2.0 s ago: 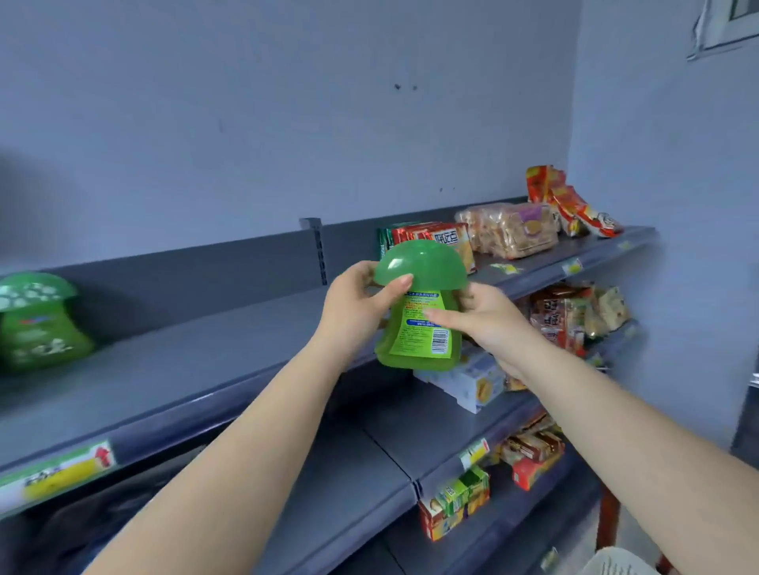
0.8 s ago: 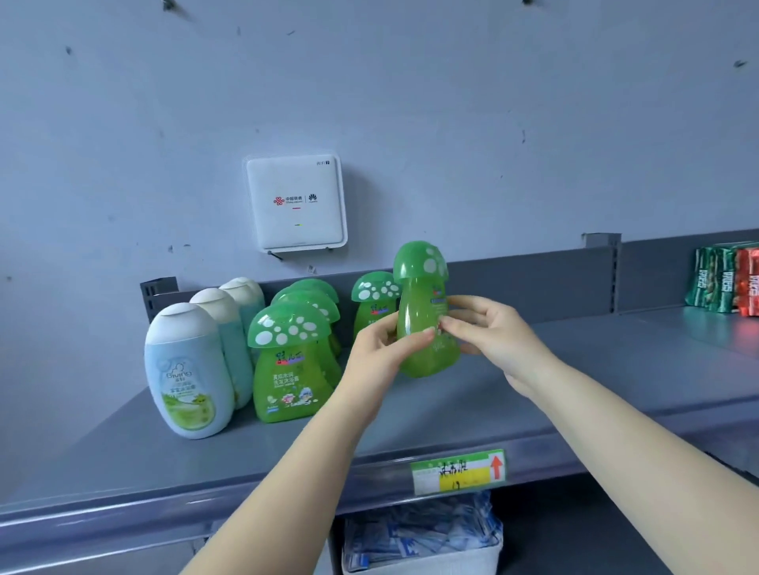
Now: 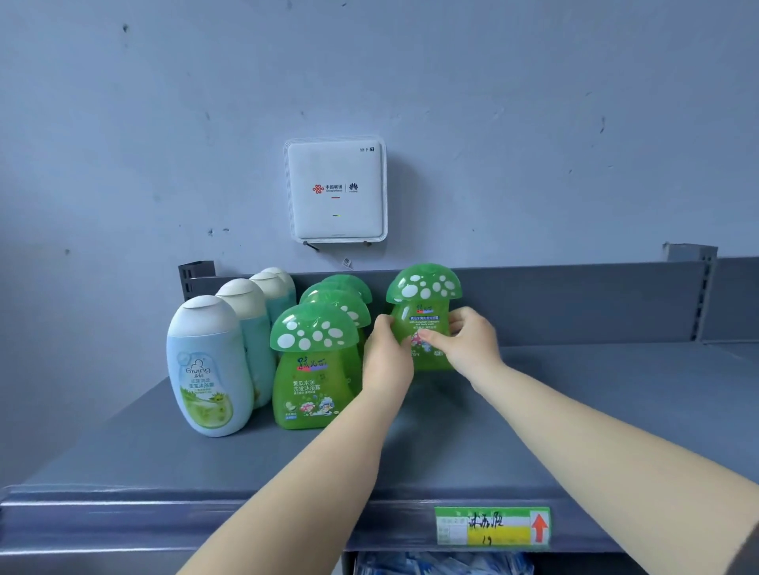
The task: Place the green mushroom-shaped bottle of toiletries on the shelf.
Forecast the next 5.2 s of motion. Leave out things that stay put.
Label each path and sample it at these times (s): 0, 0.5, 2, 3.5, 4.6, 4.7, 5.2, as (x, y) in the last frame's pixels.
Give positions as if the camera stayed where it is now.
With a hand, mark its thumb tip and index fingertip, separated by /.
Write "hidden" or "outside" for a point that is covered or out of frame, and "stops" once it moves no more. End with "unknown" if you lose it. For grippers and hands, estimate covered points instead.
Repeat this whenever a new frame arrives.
green mushroom-shaped bottle: (425, 317) (406, 325) hidden hidden hidden hidden hidden
left hand: (405, 335)/(397, 324) (388, 358)/(375, 327) outside outside unknown
right hand: (416, 332)/(438, 322) (397, 342)/(419, 329) outside unknown

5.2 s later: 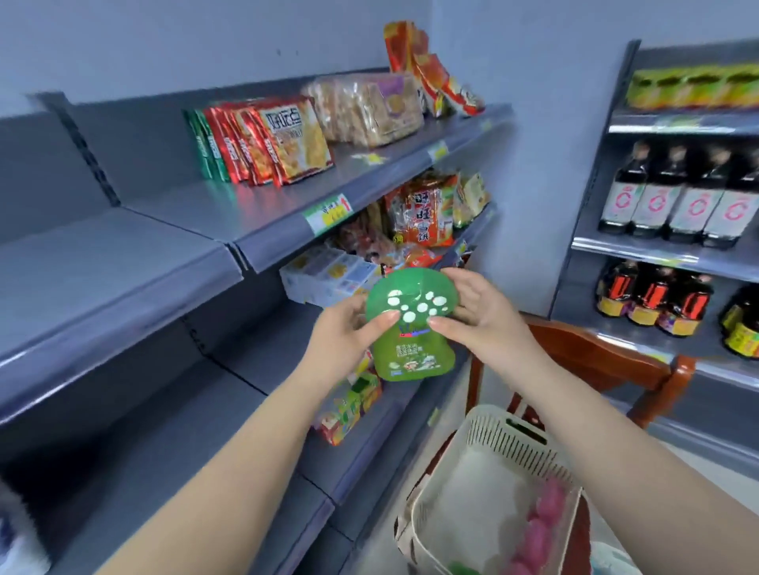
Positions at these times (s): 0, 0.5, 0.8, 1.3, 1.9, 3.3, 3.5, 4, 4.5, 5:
green mushroom-shaped bottle: (412, 324) (119, 287) outside outside outside outside stops
left hand: (394, 315)/(397, 312) (56, 256)/(81, 260) outside unknown
right hand: (424, 329)/(431, 280) (146, 326)/(129, 278) outside outside outside outside outside (357, 276)/(361, 262) (491, 390)/(495, 380) (497, 540)/(502, 536)

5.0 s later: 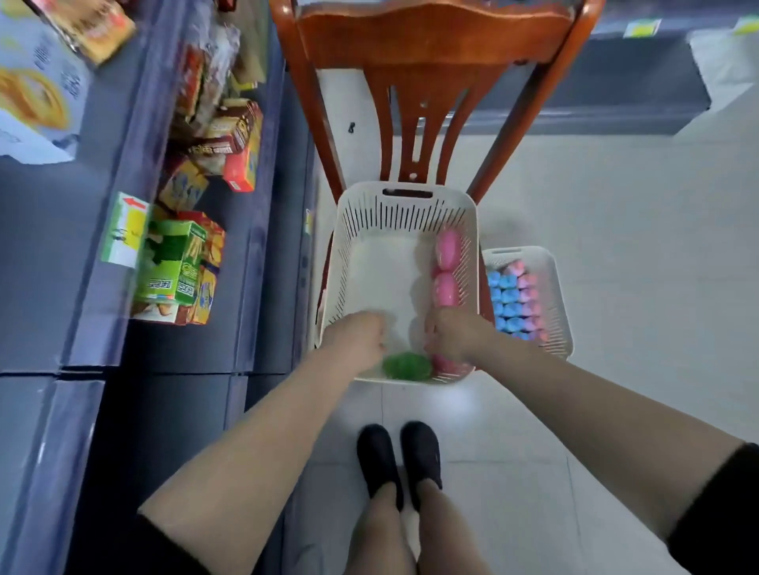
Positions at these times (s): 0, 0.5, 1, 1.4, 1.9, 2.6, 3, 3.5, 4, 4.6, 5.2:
green mushroom-shaped bottle: (407, 366) (403, 367) (397, 344) (373, 259) hidden hidden hidden hidden hidden hidden hidden
left hand: (378, 341)/(380, 328) (389, 374)/(390, 353) (381, 361)/(383, 328) (361, 290)/(344, 238) unknown
right hand: (427, 340)/(429, 331) (419, 372)/(418, 363) (416, 362)/(410, 330) (376, 271)/(380, 221) unknown

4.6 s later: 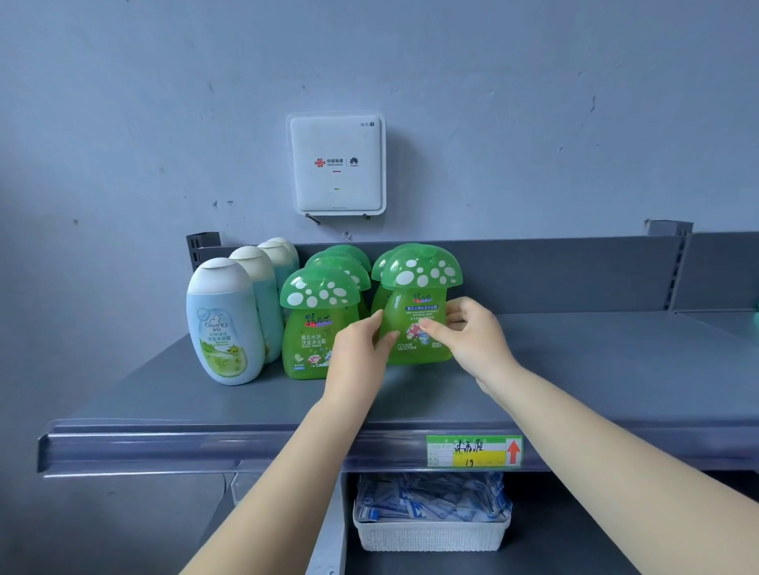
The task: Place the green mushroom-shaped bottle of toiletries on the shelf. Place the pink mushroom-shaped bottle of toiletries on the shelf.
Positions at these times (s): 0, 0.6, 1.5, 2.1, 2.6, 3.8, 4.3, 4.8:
green mushroom-shaped bottle: (419, 306) (410, 318) (413, 326) stops
left hand: (393, 326)/(388, 319) (385, 342)/(382, 340) (611, 325)/(607, 328) outside unknown
right hand: (418, 320)/(433, 312) (404, 333)/(426, 320) (677, 329)/(680, 327) outside unknown

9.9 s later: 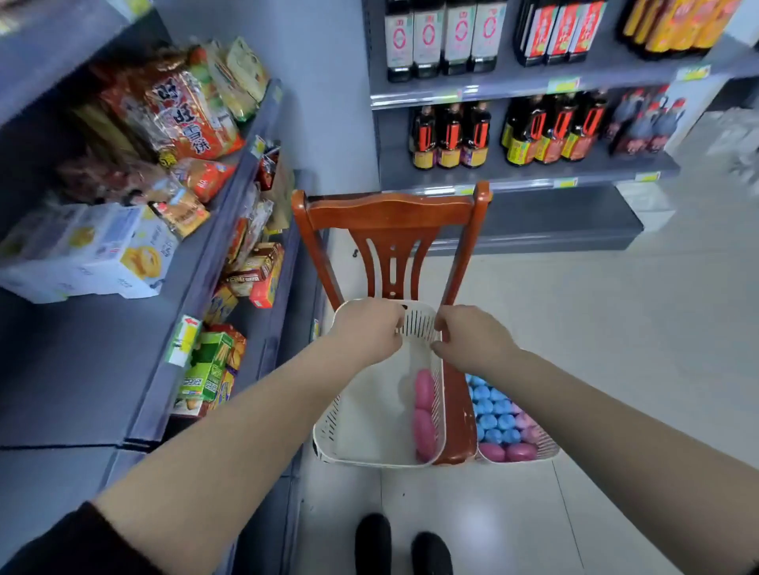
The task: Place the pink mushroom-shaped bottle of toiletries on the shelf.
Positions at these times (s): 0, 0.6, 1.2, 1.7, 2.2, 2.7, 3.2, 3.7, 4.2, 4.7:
pink mushroom-shaped bottle: (423, 389) (423, 389) (411, 389) (379, 342) (275, 253) hidden hidden hidden hidden hidden
left hand: (399, 325)/(401, 318) (401, 382)/(412, 360) (405, 392)/(420, 372) (379, 352)/(371, 326) (259, 263)/(250, 238) unknown
right hand: (433, 340)/(437, 326) (420, 387)/(428, 378) (413, 398)/(424, 381) (379, 348)/(388, 329) (290, 253)/(276, 207) unknown

